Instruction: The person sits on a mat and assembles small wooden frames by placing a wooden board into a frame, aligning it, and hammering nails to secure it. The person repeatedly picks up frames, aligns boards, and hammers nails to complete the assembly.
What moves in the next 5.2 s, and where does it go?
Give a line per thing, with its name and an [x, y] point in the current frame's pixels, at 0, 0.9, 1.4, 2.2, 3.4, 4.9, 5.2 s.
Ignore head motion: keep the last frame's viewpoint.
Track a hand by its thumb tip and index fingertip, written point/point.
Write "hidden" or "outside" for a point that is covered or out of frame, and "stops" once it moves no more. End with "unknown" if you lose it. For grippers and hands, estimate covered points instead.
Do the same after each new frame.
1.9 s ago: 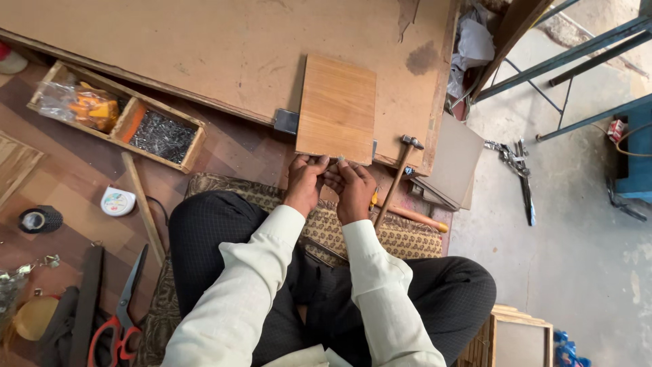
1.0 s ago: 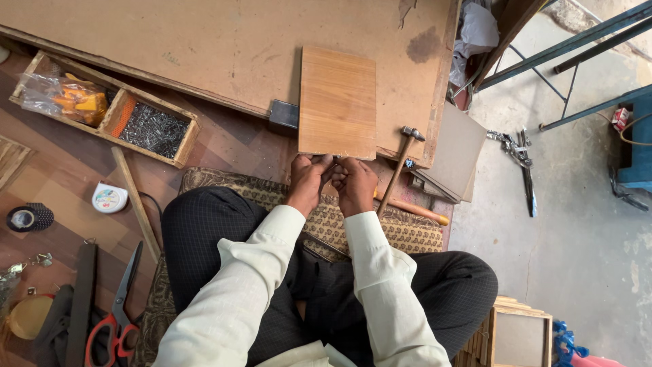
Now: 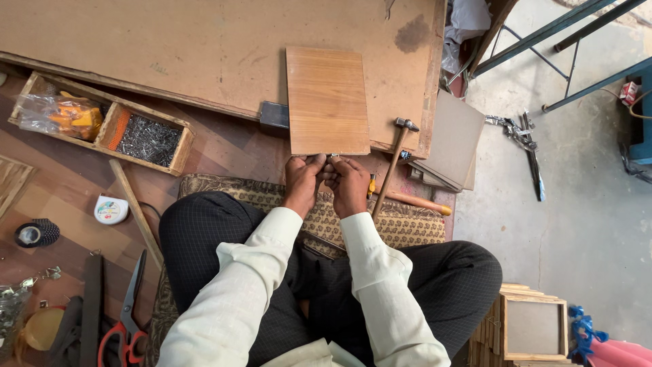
orange-brown wooden panel: [327, 101] [328, 98] [328, 82] [324, 70] stops
small metal hanger hook: [333, 158] [329, 154] [324, 136] hidden hidden [323, 122] [323, 125]
left hand: [323, 153]/[327, 152] [317, 149]/[318, 149] [318, 136]/[316, 131] [268, 102]/[270, 95] [159, 136]/[159, 134] [321, 114]/[322, 113] [317, 113]/[320, 114]
right hand: [337, 159]/[331, 159] [342, 168]/[337, 164] [364, 214]/[385, 198] [365, 202]/[367, 195] [363, 198]/[365, 192] [360, 200]/[361, 196] [363, 200]/[359, 198]

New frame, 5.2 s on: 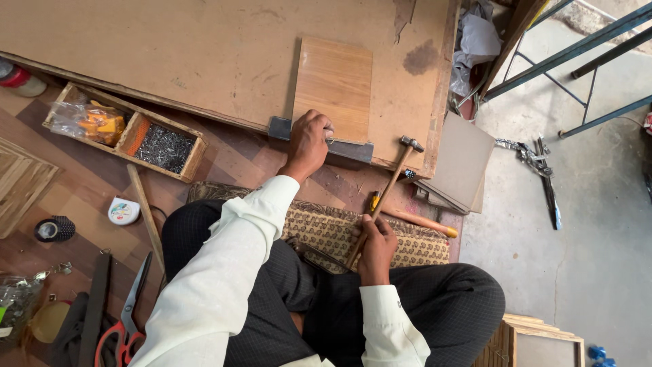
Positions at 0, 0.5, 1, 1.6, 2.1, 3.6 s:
orange-brown wooden panel: [333, 90] [334, 89] [334, 89] [336, 87] [335, 90] [350, 134]
small wooden-handled hammer: [392, 181] [395, 180] [355, 178] [367, 167] [377, 161] [384, 178]
left hand: [325, 129]/[328, 130] [327, 133]/[331, 132] [330, 132]/[331, 133] [321, 127]/[322, 124] [320, 126]/[320, 128] [347, 183]/[353, 180]
right hand: [367, 216]/[363, 214] [376, 220]/[370, 217] [361, 228]/[371, 214] [368, 227]/[375, 213] [371, 226]/[379, 212] [394, 211]/[381, 204]

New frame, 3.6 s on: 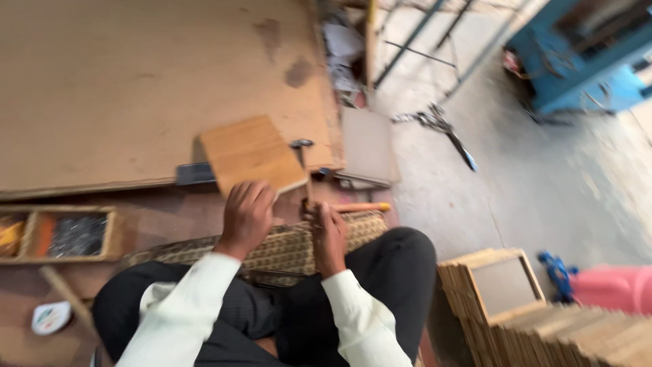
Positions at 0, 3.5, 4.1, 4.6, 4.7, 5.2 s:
open rectangular wooden frame: hidden outside [204, 117] [226, 132] [230, 136] [268, 176]
left hand: [266, 199]/[269, 194] outside [147, 178]/[154, 160] [184, 196]/[186, 173] [195, 203]/[193, 181] [232, 231]/[227, 209]
right hand: [325, 208]/[313, 207] [356, 167]/[362, 165] [314, 214]/[323, 186] [309, 209]/[319, 192] [311, 200]/[319, 187] [335, 188]/[329, 181]

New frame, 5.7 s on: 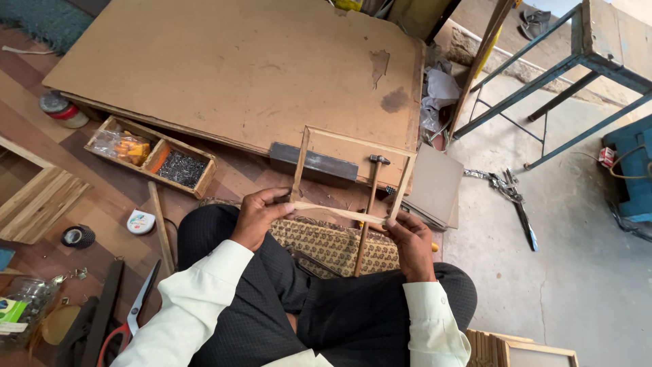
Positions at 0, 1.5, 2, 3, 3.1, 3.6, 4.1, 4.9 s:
small wooden-handled hammer: [368, 212] [368, 212] [368, 212] [375, 206] [375, 197] [345, 198] [381, 193] [361, 194]
open rectangular wooden frame: [352, 176] [327, 240] [354, 194] [295, 129] [292, 129] [290, 127] [290, 129] [305, 127]
left hand: [290, 206]/[292, 191] [274, 194]/[284, 182] [277, 190]/[281, 180] [313, 159]/[325, 154] [308, 160]/[320, 160] [307, 159]/[317, 163] [314, 159]/[318, 156] [308, 164]/[312, 159]
right hand: [391, 220]/[391, 213] [387, 224]/[393, 214] [380, 223]/[380, 219] [372, 227]/[363, 229] [367, 235]/[363, 231] [352, 235]/[357, 225] [372, 234]/[372, 229] [359, 234]/[363, 226]

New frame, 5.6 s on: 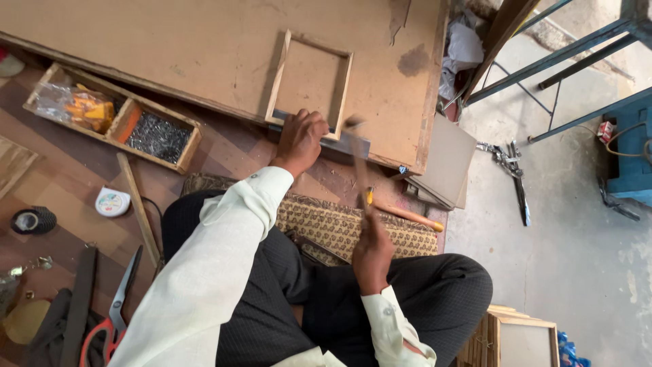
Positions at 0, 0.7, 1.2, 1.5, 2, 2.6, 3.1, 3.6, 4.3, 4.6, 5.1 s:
small wooden-handled hammer: [361, 171] [387, 185] [381, 177] [356, 176] [378, 161] [370, 172] [384, 185] [379, 204] stops
open rectangular wooden frame: [311, 85] [299, 86] [281, 99] [285, 95] [286, 94] [286, 94] [286, 92] [388, 149] [352, 162] [350, 154] [336, 99]
left hand: [314, 132]/[325, 133] [296, 138]/[298, 129] [313, 127]/[325, 123] [309, 136]/[321, 135] [312, 133]/[320, 136] [310, 132]/[322, 133] [318, 131]/[337, 130] [346, 92]/[357, 71] [329, 93]/[331, 92] [323, 95]/[326, 83] [299, 131]/[312, 127]
right hand: [367, 218]/[374, 207] [375, 214]/[368, 209] [370, 215]/[373, 206] [359, 221]/[367, 203] [369, 219]/[382, 199] [367, 220]/[375, 202] [370, 215]/[372, 206] [398, 207]/[392, 195] [378, 214]/[373, 203] [385, 210]/[381, 202] [487, 184]/[489, 182]

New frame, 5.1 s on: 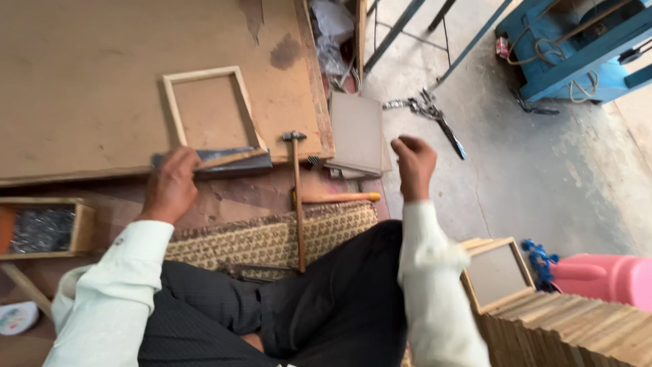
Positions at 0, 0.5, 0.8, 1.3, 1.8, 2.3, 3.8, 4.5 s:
open rectangular wooden frame: [214, 117] [203, 119] [201, 129] [207, 138] [213, 170] [213, 170] [213, 170] hidden
grey wood-grain board: [357, 133] [361, 135] [364, 126] [345, 55] [203, 129] [207, 138] [205, 158] [206, 138]
left hand: [187, 162]/[198, 154] [213, 168]/[217, 162] [245, 177]/[247, 161] [248, 164]/[243, 158] [159, 161]/[152, 149] [165, 182]/[160, 167] [156, 149]/[123, 134] [172, 182]/[160, 157]
right hand: [393, 140]/[397, 137] [367, 166]/[383, 174] [383, 150]/[390, 153] [373, 111]/[373, 112] [255, 152]/[254, 145] [268, 162]/[267, 151] [259, 147]/[253, 142] [266, 163]/[262, 154]

